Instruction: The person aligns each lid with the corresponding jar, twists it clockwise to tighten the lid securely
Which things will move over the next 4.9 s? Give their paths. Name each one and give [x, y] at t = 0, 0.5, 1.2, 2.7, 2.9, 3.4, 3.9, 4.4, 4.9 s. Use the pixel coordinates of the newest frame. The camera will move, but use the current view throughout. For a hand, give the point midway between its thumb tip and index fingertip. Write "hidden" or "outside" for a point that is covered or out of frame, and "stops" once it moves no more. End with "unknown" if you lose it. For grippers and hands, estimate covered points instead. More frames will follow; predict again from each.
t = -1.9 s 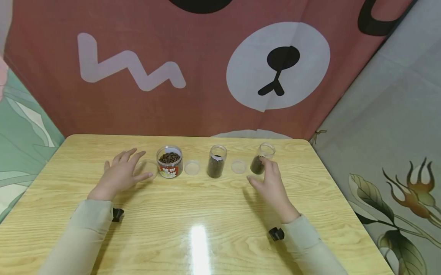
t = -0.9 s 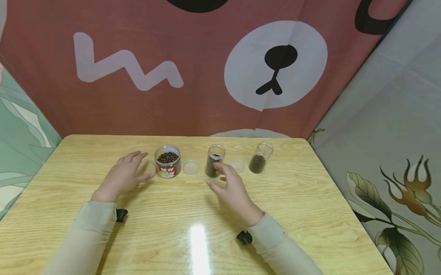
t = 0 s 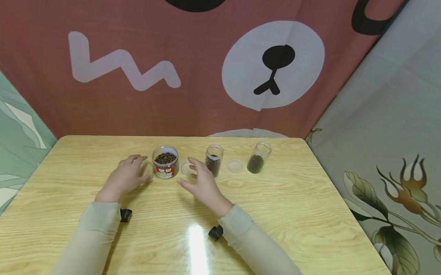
wide clear jar of coffee beans with red label: [165, 163] [165, 163] [165, 163] [165, 163] [166, 163] [165, 163] [164, 168] [165, 171] [165, 174]
large clear plastic lid: [143, 170] [143, 170] [143, 170] [141, 170] [140, 169] [136, 166] [131, 161] [136, 157] [138, 156]
left hand: [150, 166] [150, 167] [150, 169] [146, 167] [144, 166] [143, 161] [138, 155] [137, 152] [137, 151]
right hand: [184, 169] [181, 165] [177, 162] [170, 161] [169, 160] [168, 160] [169, 166] [170, 170] [171, 173]

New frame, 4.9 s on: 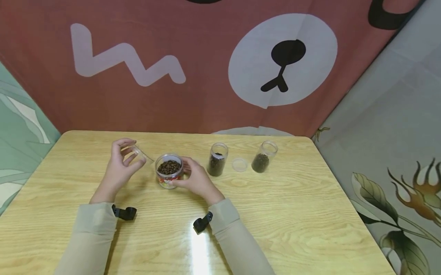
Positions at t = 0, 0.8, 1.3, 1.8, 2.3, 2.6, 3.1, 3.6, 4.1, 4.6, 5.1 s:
wide clear jar of coffee beans with red label: [169, 172] [169, 173] [169, 172] [169, 172] [169, 172] [169, 172] [169, 172] [170, 172] [170, 172] [171, 173] [168, 182]
large clear plastic lid: [141, 154] [154, 150] [165, 158] [169, 162] [169, 163] [169, 164] [169, 164] [169, 164] [170, 165] [171, 165] [167, 175]
left hand: [140, 149] [148, 158] [156, 164] [162, 168] [162, 169] [166, 164] [169, 165] [171, 163] [177, 163] [177, 163] [171, 175]
right hand: [174, 171] [176, 172] [177, 172] [178, 172] [178, 172] [177, 172] [178, 172] [177, 173] [177, 172] [178, 172] [172, 180]

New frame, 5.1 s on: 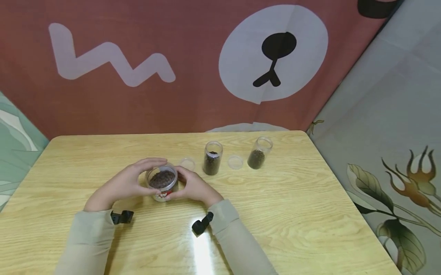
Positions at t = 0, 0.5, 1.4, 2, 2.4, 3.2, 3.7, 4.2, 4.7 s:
left hand: [165, 176] [163, 177] [163, 175] [164, 171] [171, 169] [172, 174] [168, 173] [161, 175] [158, 174]

